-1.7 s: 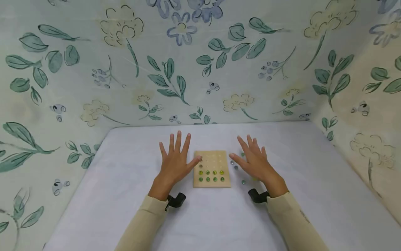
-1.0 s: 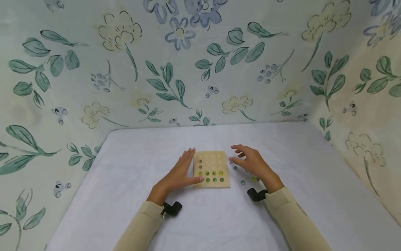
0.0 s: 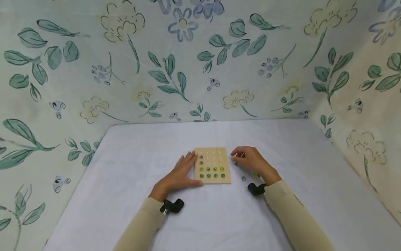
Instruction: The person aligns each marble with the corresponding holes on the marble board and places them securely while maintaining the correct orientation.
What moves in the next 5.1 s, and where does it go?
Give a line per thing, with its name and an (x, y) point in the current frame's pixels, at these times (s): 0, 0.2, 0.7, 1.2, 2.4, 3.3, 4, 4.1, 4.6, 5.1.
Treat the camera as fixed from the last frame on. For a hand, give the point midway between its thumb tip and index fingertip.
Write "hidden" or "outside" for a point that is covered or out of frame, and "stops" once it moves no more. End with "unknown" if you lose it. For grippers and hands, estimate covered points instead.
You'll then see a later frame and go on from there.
clear bluish glass marble: (233, 160) (233, 160) (232, 158) (232, 157) (228, 154) (209, 150) (199, 150) stops
right hand: (235, 158) (234, 159) (234, 159) (234, 158) (231, 155) (211, 150) (202, 150) stops

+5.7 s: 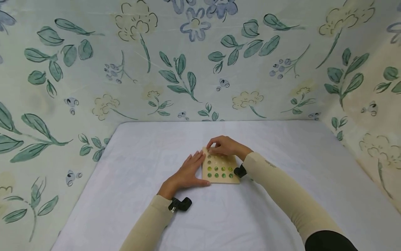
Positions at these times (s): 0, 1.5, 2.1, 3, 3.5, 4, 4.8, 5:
right hand: (211, 151) (234, 153) (242, 159) (248, 163) (247, 165) (247, 164) (245, 161) (243, 161)

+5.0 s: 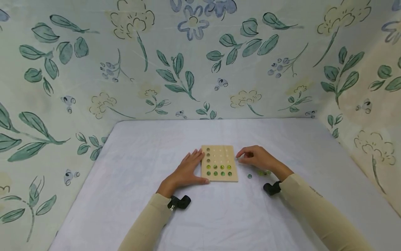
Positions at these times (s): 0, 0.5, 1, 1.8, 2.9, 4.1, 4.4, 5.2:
dark green glass marble: (237, 159) (229, 158) (220, 161) (216, 160) stops
right hand: (242, 160) (233, 160) (224, 162) (219, 161) (217, 163) (228, 160) (234, 163) (245, 170)

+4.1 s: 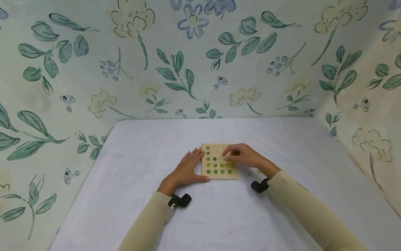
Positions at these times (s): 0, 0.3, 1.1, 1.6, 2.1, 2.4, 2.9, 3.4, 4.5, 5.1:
teal green glass marble: (249, 174) (249, 174) (249, 174) (249, 174) (249, 174) (249, 174) (249, 173) (249, 174) (243, 166) (234, 160)
right hand: (227, 158) (232, 160) (243, 168) (248, 172) (252, 175) (253, 176) (254, 175) (253, 175) (246, 168) (238, 162)

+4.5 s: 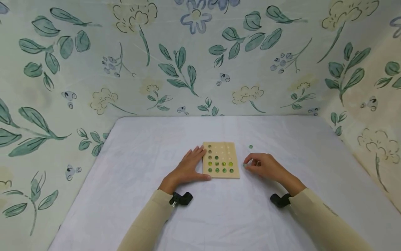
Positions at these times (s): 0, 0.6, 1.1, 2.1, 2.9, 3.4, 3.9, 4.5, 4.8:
teal green glass marble: (245, 165) (236, 159) (229, 156) (224, 157) stops
right hand: (249, 167) (240, 161) (233, 158) (227, 158) (227, 158) (231, 157) (239, 155) (249, 155) (252, 157)

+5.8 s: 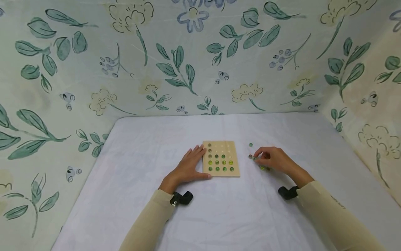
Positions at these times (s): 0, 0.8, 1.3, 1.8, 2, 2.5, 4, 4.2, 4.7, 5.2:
light green glass marble: (255, 159) (256, 159) (256, 160) (256, 160) (255, 159) (250, 157) (231, 154) stops

